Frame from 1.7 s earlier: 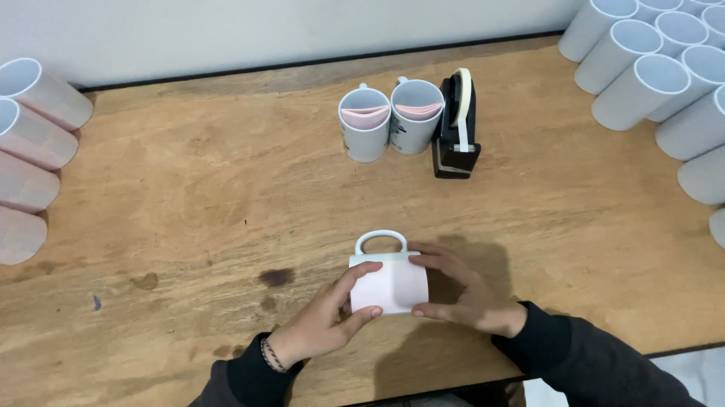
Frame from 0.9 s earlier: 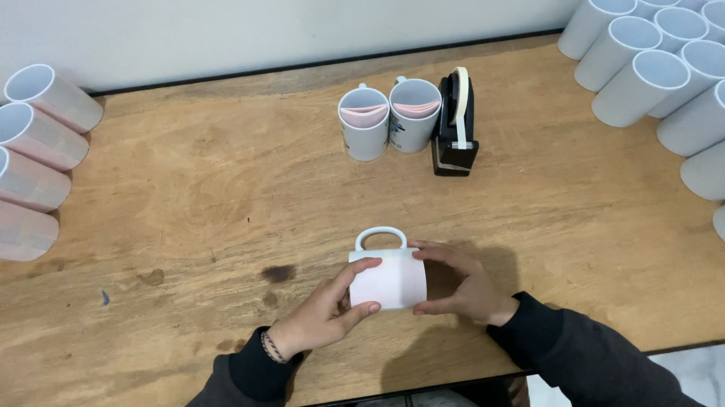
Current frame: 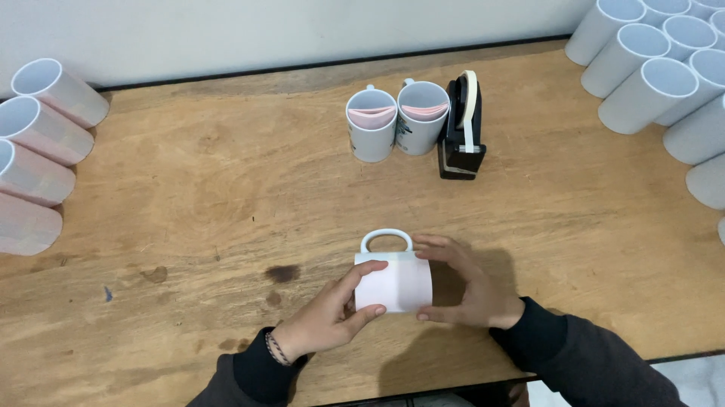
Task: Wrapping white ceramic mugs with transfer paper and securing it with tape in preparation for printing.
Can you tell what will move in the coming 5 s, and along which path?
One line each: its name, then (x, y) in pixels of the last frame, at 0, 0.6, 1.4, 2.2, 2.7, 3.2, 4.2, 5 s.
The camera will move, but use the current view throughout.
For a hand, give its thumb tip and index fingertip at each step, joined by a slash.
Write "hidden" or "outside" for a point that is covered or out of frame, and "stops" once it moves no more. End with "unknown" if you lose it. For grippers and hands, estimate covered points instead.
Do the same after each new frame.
pink transfer paper sheet: (393, 285) (392, 285) (394, 282) (394, 279) (393, 272) (392, 272) (396, 273) (399, 272)
left hand: (381, 310)/(386, 267) (380, 310)/(387, 266) (382, 309)/(372, 292) (382, 304)/(360, 286) (384, 296)/(353, 294) (385, 297)/(357, 275) (366, 292)/(363, 259) (388, 303)/(381, 291)
right hand: (417, 316)/(415, 256) (405, 319)/(396, 257) (423, 306)/(420, 259) (425, 302)/(422, 246) (423, 292)/(429, 236) (424, 290)/(429, 237) (427, 289)/(423, 251) (429, 291)/(428, 251)

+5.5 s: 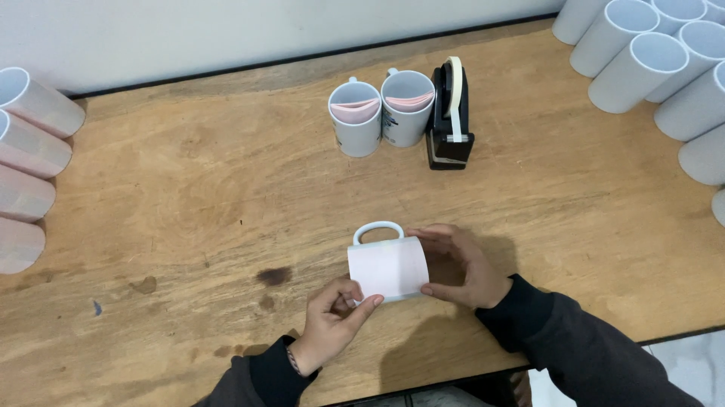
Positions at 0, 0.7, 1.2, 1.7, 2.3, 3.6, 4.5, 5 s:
white ceramic mug: (387, 268) (384, 271) (382, 270) (379, 271) (380, 271) (383, 266) (373, 269) (372, 267)
short strip of tape: hidden hidden hidden hidden (456, 147) (414, 289) (386, 292) (382, 291)
left hand: (377, 300)/(360, 305) (376, 299)/(341, 295) (373, 295)/(339, 290) stops
right hand: (421, 290)/(418, 232) (418, 294)/(411, 242) (484, 129)/(483, 121) (453, 127)/(453, 135) (455, 140)/(458, 143) (417, 292)/(417, 291) (388, 285)/(390, 288) (383, 283)/(392, 290)

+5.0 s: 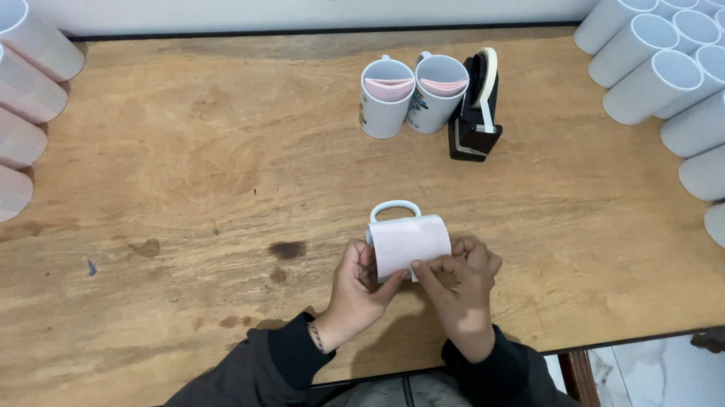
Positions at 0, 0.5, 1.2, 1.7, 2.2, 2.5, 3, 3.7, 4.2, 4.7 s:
white ceramic mug: (409, 248) (410, 246) (412, 245) (411, 245) (405, 229) (420, 144) (446, 154) (446, 148) (447, 145) (447, 139)
pink transfer paper sheet: (410, 245) (411, 245) (413, 244) (412, 244) (402, 233) (420, 163) (443, 181) (438, 180) (436, 180) (439, 174)
short strip of tape: (413, 274) (414, 272) (413, 270) (415, 268) (397, 213) (382, 168) (402, 183) (397, 180) (403, 177) (403, 173)
left hand: (405, 273)/(370, 268) (403, 269)/(368, 266) (404, 270)/(372, 261) (399, 268)/(368, 260) (376, 234)/(352, 194) (406, 270)/(371, 71) (410, 253)/(392, 102) (410, 245)/(398, 101) (420, 232)/(400, 87) (421, 223)/(392, 78)
right hand: (416, 265)/(422, 273) (421, 279)/(454, 288) (414, 275)/(461, 245) (426, 248)/(456, 204) (450, 176)/(405, 183) (524, 111)/(474, 100) (541, 112)/(484, 105) (539, 116)/(491, 112) (492, 141)/(485, 109) (547, 99)/(496, 111)

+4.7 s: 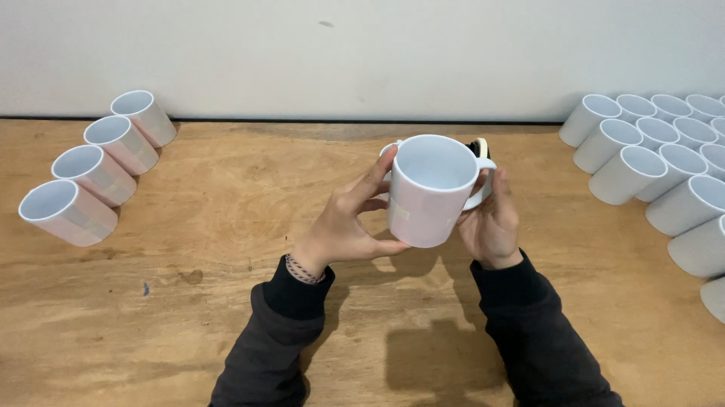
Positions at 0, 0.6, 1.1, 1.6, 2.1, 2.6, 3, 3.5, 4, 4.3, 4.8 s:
white ceramic mug: (432, 190) (437, 179) (430, 161) (419, 185) (432, 204) (449, 203) (412, 223) (381, 268) (397, 279) (403, 284) (403, 283)
pink transfer paper sheet: (426, 215) (431, 200) (417, 175) hidden hidden hidden hidden hidden hidden hidden hidden
pink transfer paper sheet: hidden hidden hidden hidden hidden hidden hidden (428, 161) (437, 155) (440, 218) (395, 278)
short strip of tape: (400, 213) (405, 196) hidden hidden hidden hidden hidden hidden hidden hidden hidden
left hand: (411, 248)/(390, 146) (413, 237)/(392, 156) (435, 230)/(364, 144) (363, 214)/(417, 179) (366, 221)/(417, 200) (393, 238)/(415, 201) (397, 216)/(400, 232) (338, 247)/(366, 242) (358, 253)/(386, 251) (363, 255)/(394, 256) (363, 255)/(394, 255)
right hand: (506, 168)/(469, 175) (512, 161)/(481, 161) (504, 180)/(477, 176) (441, 242)/(446, 154) (408, 262)/(448, 192) (433, 240)/(481, 170) (413, 267)/(412, 188) (428, 160)/(431, 167) (447, 148)/(441, 144) (437, 185)/(425, 191) (377, 273)/(370, 276)

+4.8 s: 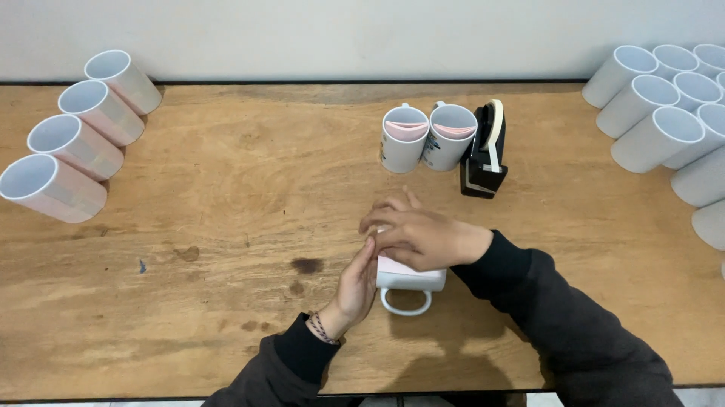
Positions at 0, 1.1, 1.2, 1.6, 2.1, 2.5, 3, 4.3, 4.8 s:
pink transfer paper sheet: (402, 259) (413, 262) (413, 259) (416, 259) stops
left hand: (367, 234)/(401, 233) (376, 239)/(402, 235) (391, 251)/(404, 243) (393, 253)/(405, 250) (392, 253)/(408, 253) (394, 257)/(410, 253) (396, 256)/(411, 255) (412, 281)/(422, 245) (411, 281)/(420, 245)
right hand: (383, 254)/(375, 257) (432, 254)/(429, 257) (433, 261)/(428, 247) (434, 274)/(432, 237) (436, 274)/(431, 237) (437, 279)/(431, 240) (439, 284)/(435, 241) stops

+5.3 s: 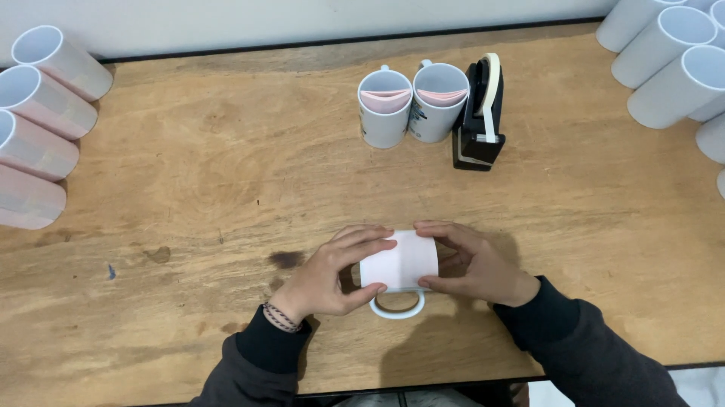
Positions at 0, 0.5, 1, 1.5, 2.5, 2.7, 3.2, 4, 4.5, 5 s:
short strip of tape: hidden hidden hidden hidden (495, 138) (489, 148) (486, 151) (446, 205) (423, 219) (399, 229)
right hand: (421, 284)/(418, 234) (420, 283)/(417, 234) (422, 287)/(416, 235) (530, 137)/(534, 126) (496, 131)/(501, 138) (490, 141)/(494, 148) (489, 149)/(491, 156) (454, 206)/(445, 201) (426, 214)/(418, 210) (401, 225)/(399, 220)

